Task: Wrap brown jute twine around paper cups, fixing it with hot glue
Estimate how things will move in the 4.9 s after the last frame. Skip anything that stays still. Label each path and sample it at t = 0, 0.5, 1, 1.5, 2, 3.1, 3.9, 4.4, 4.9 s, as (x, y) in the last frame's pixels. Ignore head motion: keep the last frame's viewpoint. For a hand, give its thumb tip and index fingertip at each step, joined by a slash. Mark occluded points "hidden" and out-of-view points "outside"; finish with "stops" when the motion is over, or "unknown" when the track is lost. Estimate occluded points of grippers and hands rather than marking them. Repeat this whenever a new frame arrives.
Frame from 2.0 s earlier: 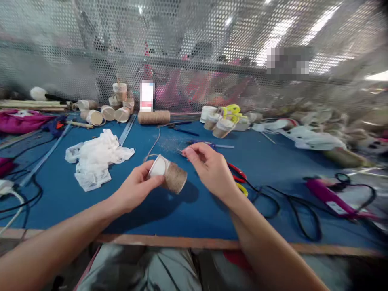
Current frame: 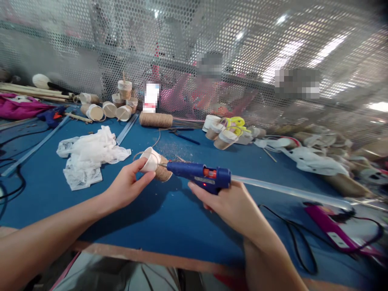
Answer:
twine-wrapped paper cup: (156, 164) (157, 165) (157, 165) (159, 167) (160, 166) (159, 168) (159, 168) (162, 169) (163, 170)
blue hot glue gun: (205, 175) (205, 176) (202, 180) (208, 177) (210, 178) (210, 181) (208, 183) (218, 177) (219, 177)
right hand: (190, 184)/(197, 193) (191, 182)/(189, 185) (190, 184)/(195, 193) (196, 183)/(194, 189) (200, 183)/(196, 188) (197, 187)/(203, 198) (197, 185)/(199, 195) (207, 182)/(203, 188) (207, 185)/(201, 188)

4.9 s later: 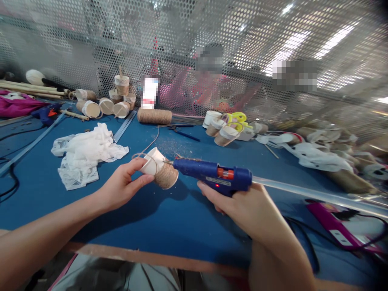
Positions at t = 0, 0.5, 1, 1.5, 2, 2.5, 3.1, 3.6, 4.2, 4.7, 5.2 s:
twine-wrapped paper cup: (161, 168) (156, 167) (162, 169) (163, 170) (163, 171) (163, 171) (163, 170) (156, 165) (159, 170) (162, 179) (165, 182)
blue hot glue gun: (219, 175) (208, 181) (223, 173) (225, 173) (226, 172) (227, 174) (223, 168) (213, 143) (199, 149) (208, 156) (208, 156)
brown jute twine strand: (152, 144) (152, 144) (152, 144) (152, 144) (152, 144) (152, 144) (152, 144) (152, 144) (152, 144) (146, 149) (159, 149)
left hand: (152, 175)/(154, 174) (153, 173)/(153, 174) (151, 176)/(154, 178) (152, 177)/(155, 178) (152, 178)/(155, 181) (153, 178)/(154, 180) (152, 177)/(154, 179) (151, 170)/(152, 169) (153, 175)/(154, 175) (156, 181)/(154, 182) (159, 185)/(156, 186)
right hand: (206, 183)/(200, 186) (194, 186)/(197, 196) (220, 189)/(197, 187) (204, 180)/(219, 199) (204, 184)/(225, 197) (203, 183)/(220, 197) (203, 179)/(212, 191) (205, 148)/(208, 152) (189, 145)/(187, 145) (160, 159)/(161, 161) (173, 163)/(174, 165)

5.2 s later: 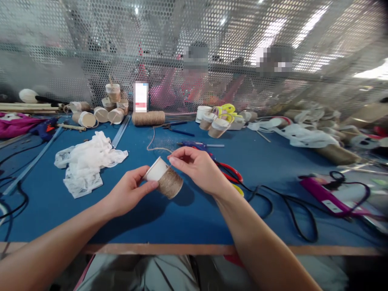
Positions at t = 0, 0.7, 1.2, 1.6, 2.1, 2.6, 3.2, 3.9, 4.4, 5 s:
brown jute twine strand: (155, 149) (164, 142) (166, 140) (158, 147) (158, 148) (155, 149) (154, 151) (152, 150) (146, 144) (146, 144)
left hand: (160, 181)/(157, 183) (159, 184)/(161, 183) (159, 186)/(162, 181) (165, 189)/(162, 181) (163, 187)/(161, 185) (162, 186)/(161, 183) (164, 184)/(163, 181) (162, 185)/(161, 184) (163, 187)/(163, 183) (162, 185)/(164, 175)
right hand: (170, 159)/(171, 162) (172, 158)/(173, 162) (172, 157)/(175, 164) (167, 164)/(169, 168) (167, 166)/(169, 171) (165, 165)/(167, 170) (164, 168)/(165, 171) (165, 165)/(163, 169) (189, 143)/(184, 146) (198, 146)/(199, 145)

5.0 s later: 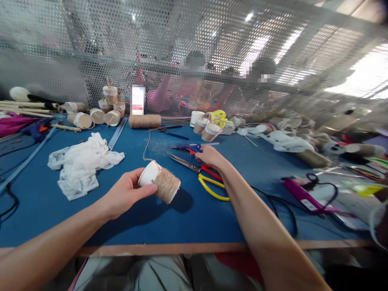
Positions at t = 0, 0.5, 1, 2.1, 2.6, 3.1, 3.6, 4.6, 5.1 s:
twine-wrapped paper cup: (160, 182) (158, 173) stops
blue hot glue gun: (192, 150) (208, 152) (204, 166) (201, 173) (204, 167) (207, 168) (207, 168) (207, 166) (206, 172)
right hand: (192, 149)/(193, 148) (190, 162)/(192, 164) (189, 177)/(208, 190) (193, 179)/(189, 184) (191, 179)/(202, 192) (193, 177)/(206, 190) (191, 177)/(213, 191) (192, 178)/(212, 191) (194, 179)/(195, 187)

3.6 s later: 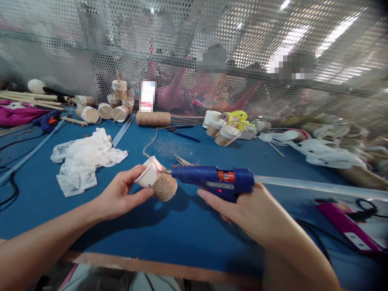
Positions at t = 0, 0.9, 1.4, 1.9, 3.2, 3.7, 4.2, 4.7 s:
twine-wrapped paper cup: (157, 179) (158, 180) (157, 178) (159, 179) (156, 178) (150, 168) (150, 169) (154, 180)
blue hot glue gun: (219, 180) (219, 178) (217, 185) hidden (215, 184) (217, 147) (205, 151) (208, 157)
left hand: (154, 190)/(159, 184) (153, 190)/(158, 184) (153, 190)/(160, 182) (154, 191)/(160, 186) (154, 189)/(160, 180) (150, 176)/(152, 170) (150, 176)/(152, 171) (153, 188)/(152, 186)
right hand: (197, 189)/(224, 210) (198, 190)/(223, 209) (201, 192)/(201, 201) unknown

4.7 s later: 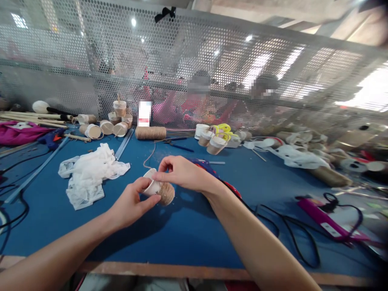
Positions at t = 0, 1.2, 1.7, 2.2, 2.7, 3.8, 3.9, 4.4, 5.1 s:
twine-wrapped paper cup: (159, 188) (167, 195) (166, 194) (161, 183) (155, 183) stops
brown jute twine strand: (147, 160) (165, 156) (163, 156) (164, 153) (161, 153) (157, 155) stops
left hand: (159, 195)/(157, 194) (164, 205)/(163, 203) (163, 204)/(163, 200) (158, 194)/(159, 185) (160, 194)/(157, 184) (159, 196)/(156, 192) (159, 196)/(156, 192) (156, 189)/(155, 182) (157, 194)/(158, 186)
right hand: (152, 177)/(160, 176) (170, 174)/(170, 170) (168, 172)/(165, 174) (162, 200)/(160, 166) (157, 198)/(154, 168) (155, 203)/(155, 167) (156, 202)/(154, 167) (159, 197)/(152, 171) (159, 198)/(153, 173)

